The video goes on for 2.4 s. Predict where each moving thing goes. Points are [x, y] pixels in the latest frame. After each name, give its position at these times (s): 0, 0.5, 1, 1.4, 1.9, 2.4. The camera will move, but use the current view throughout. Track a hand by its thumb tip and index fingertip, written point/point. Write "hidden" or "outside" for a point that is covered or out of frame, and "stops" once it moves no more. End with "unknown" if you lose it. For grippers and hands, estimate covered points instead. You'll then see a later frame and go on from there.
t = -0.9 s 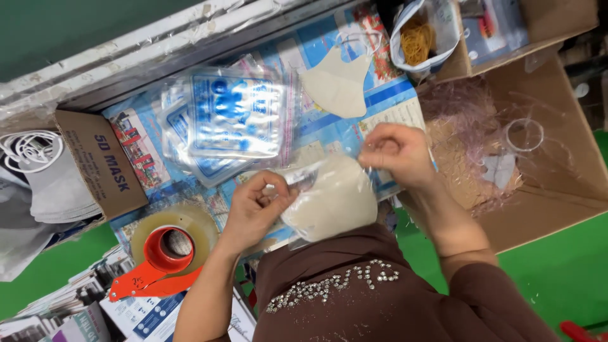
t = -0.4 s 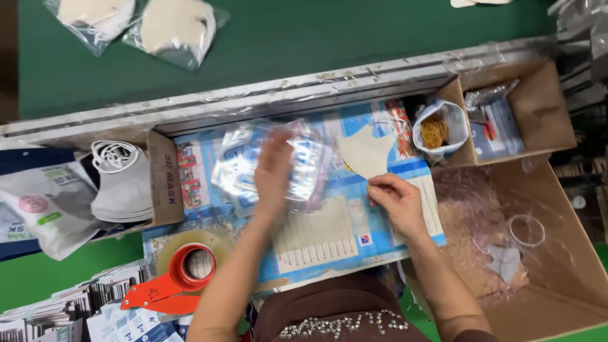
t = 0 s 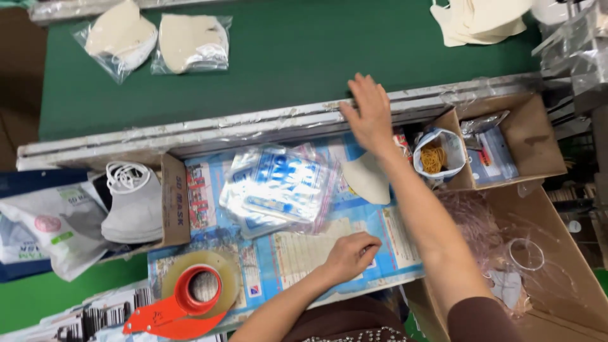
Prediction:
stack of cream masks with white ear loops: [475, 23] [475, 23] [402, 3] [349, 67] [327, 241] [337, 255]
left hand: [376, 249]/[378, 245] [375, 245]/[377, 241] [377, 245]/[379, 241] [358, 237]/[343, 199] [320, 254]/[310, 222] [318, 288]/[322, 258]
right hand: [343, 104]/[352, 83] [338, 102]/[339, 86] [377, 42]/[406, 2] [374, 91]/[370, 66] [336, 257]/[336, 207] [348, 277]/[347, 250]

